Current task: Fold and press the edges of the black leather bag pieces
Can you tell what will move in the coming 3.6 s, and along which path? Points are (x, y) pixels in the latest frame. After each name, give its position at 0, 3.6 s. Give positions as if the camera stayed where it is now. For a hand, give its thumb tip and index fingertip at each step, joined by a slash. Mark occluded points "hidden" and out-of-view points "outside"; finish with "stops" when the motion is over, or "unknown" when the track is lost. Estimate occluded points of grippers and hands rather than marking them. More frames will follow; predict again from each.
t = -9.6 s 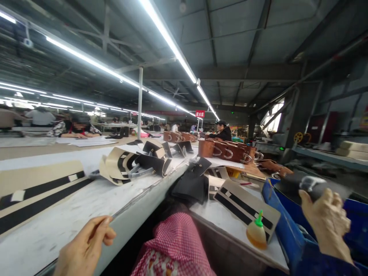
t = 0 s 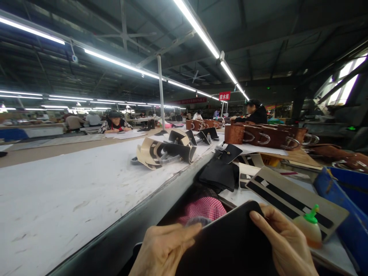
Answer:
black leather bag piece with beige lining: (227, 245) (205, 231)
left hand: (191, 234)/(206, 228) (162, 216)/(193, 198)
right hand: (251, 210)/(257, 222) (222, 204)/(226, 211)

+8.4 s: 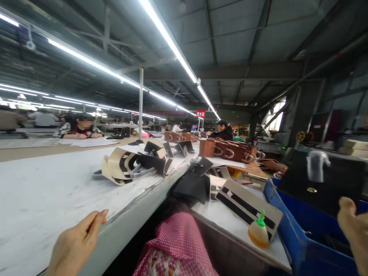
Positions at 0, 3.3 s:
curled black leather bag piece with beige lining: (116, 167) (181, 256)
right hand: (332, 191)/(330, 185) (188, 249)/(175, 247)

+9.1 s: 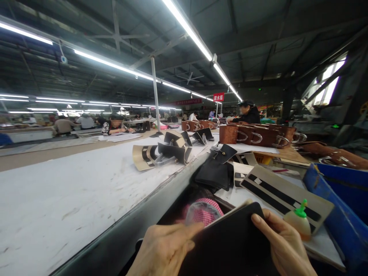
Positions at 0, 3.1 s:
curled black leather bag piece with beige lining: (227, 245) (242, 243)
left hand: (189, 238)/(207, 228) (225, 232)/(225, 234)
right hand: (251, 215)/(250, 220) (252, 217)/(260, 235)

